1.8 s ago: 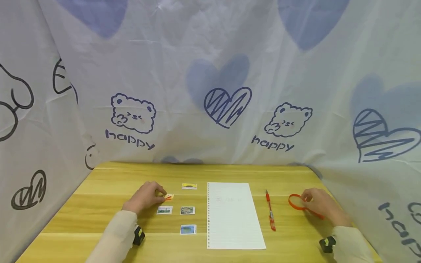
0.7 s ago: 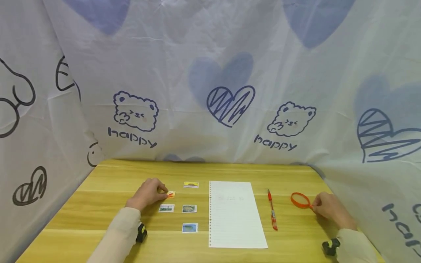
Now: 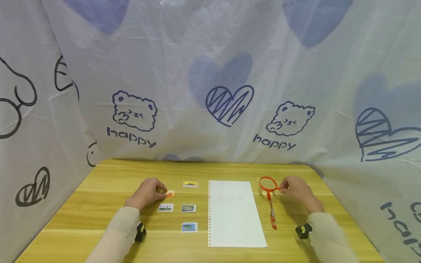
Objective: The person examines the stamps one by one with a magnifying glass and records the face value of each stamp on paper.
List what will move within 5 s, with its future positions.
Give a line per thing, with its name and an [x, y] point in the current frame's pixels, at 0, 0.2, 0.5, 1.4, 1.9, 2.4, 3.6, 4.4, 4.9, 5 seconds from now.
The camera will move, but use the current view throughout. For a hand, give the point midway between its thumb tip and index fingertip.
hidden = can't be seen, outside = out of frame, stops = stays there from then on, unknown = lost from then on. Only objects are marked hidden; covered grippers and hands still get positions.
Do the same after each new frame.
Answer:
orange magnifying glass: [272, 186] [262, 185] [245, 183] [212, 185] [196, 187] [184, 189] [179, 192] stops
right hand: [276, 188] [265, 186] [251, 183] [218, 184] [205, 185] [194, 186] [190, 189] stops

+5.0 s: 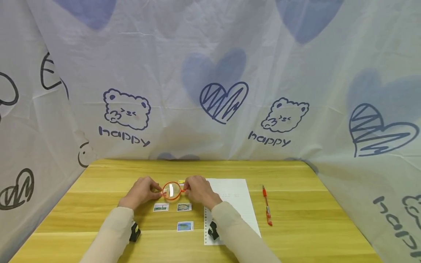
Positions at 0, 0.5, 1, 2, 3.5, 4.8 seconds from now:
orange magnifying glass: [176, 191] [188, 185] [210, 181] [255, 182] [295, 190] [300, 201]
right hand: [186, 187] [196, 183] [217, 181] [259, 183] [298, 192] [303, 202]

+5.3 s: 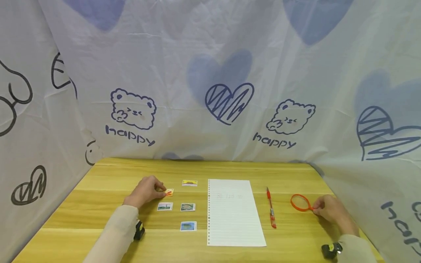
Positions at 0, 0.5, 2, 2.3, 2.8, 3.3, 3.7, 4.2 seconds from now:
red pen: [271, 207] [271, 207] [271, 207] [271, 207] [271, 208] [270, 208] [270, 208] [265, 201]
left hand: [167, 189] [167, 189] [207, 198] [210, 202] stops
right hand: [307, 206] [308, 206] [267, 193] [265, 194] [265, 195] [267, 196] [267, 194] [264, 191]

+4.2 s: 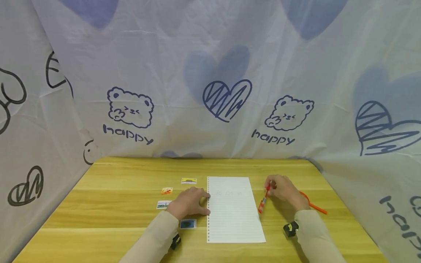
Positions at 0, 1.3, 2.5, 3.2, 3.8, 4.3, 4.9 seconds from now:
red pen: [264, 198] [260, 178] [256, 176] [245, 180] [236, 184] [232, 187] [231, 187]
right hand: [263, 188] [253, 183] [245, 183] [235, 186] [226, 192] [222, 194] [222, 193]

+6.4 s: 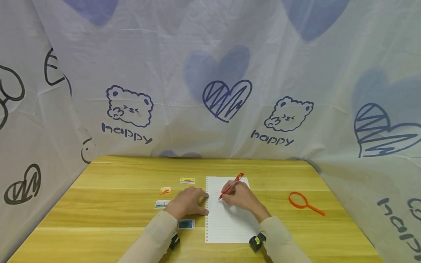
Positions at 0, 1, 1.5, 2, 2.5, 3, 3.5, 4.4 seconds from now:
red pen: [231, 186] [233, 186] [231, 184] [231, 184] [237, 183] [248, 182] [259, 182] [270, 187]
right hand: [222, 192] [224, 194] [223, 192] [222, 191] [226, 189] [237, 187] [249, 186] [262, 186]

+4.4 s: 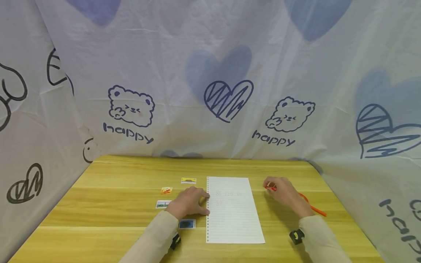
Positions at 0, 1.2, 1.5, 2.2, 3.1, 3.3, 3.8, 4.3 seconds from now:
red pen: [271, 188] [274, 203] [274, 206] stops
right hand: [263, 186] [268, 189] [267, 190] [266, 194] [265, 194] [265, 195] [265, 194] [272, 189]

